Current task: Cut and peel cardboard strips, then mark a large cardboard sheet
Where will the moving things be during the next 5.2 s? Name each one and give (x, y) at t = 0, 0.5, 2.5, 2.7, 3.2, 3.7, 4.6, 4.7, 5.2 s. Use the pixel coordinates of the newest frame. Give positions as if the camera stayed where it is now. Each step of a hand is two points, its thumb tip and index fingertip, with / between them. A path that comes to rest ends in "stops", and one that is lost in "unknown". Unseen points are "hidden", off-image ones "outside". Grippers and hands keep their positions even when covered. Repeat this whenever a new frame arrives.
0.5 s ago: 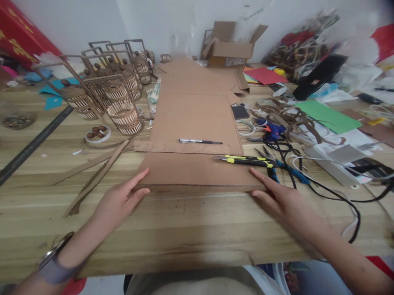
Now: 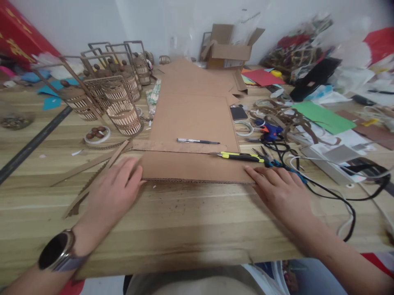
large brown cardboard sheet: (193, 129) (187, 139) (183, 137) (183, 137) (186, 136) (185, 133) stops
yellow and black utility knife: (240, 157) (240, 157) (315, 234) (310, 237) (301, 228) (296, 222) (291, 219) stops
left hand: (139, 177)/(141, 169) (123, 206)/(151, 203) (137, 211)/(147, 215) (161, 210)/(165, 198) (183, 216)/(202, 208) (182, 209)/(202, 205) (188, 205)/(206, 200) (188, 205)/(206, 200) (192, 202)/(208, 197)
right hand: (257, 181)/(247, 168) (248, 201)/(230, 187) (301, 233)/(294, 230) (295, 245)/(288, 219) (302, 237)/(287, 215) (293, 230)/(280, 210) (285, 226)/(273, 205) (284, 226)/(273, 205) (282, 222)/(272, 202)

